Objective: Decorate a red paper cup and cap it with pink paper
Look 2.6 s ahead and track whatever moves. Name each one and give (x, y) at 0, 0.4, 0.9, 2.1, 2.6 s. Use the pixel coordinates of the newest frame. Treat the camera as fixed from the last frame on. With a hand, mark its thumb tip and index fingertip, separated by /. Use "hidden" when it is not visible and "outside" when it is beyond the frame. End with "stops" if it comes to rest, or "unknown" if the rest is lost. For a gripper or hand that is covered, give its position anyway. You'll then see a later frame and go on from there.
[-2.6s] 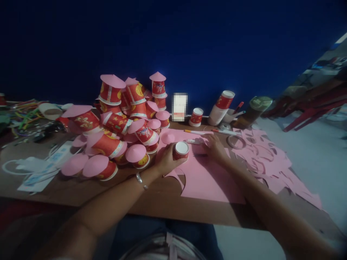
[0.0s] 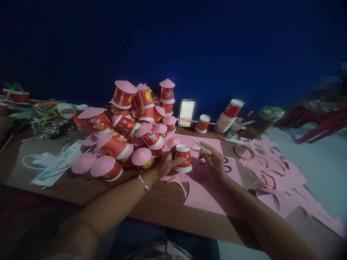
white pen with orange cap: (203, 147) (209, 148) (195, 162) (200, 188) (205, 178)
left hand: (186, 158)/(185, 152) (182, 153)/(184, 149) (181, 152)/(185, 154) stops
right hand: (202, 149)/(198, 144) (209, 142)/(212, 148) (196, 158)/(192, 162) (184, 183)/(184, 182) (191, 171)/(193, 172)

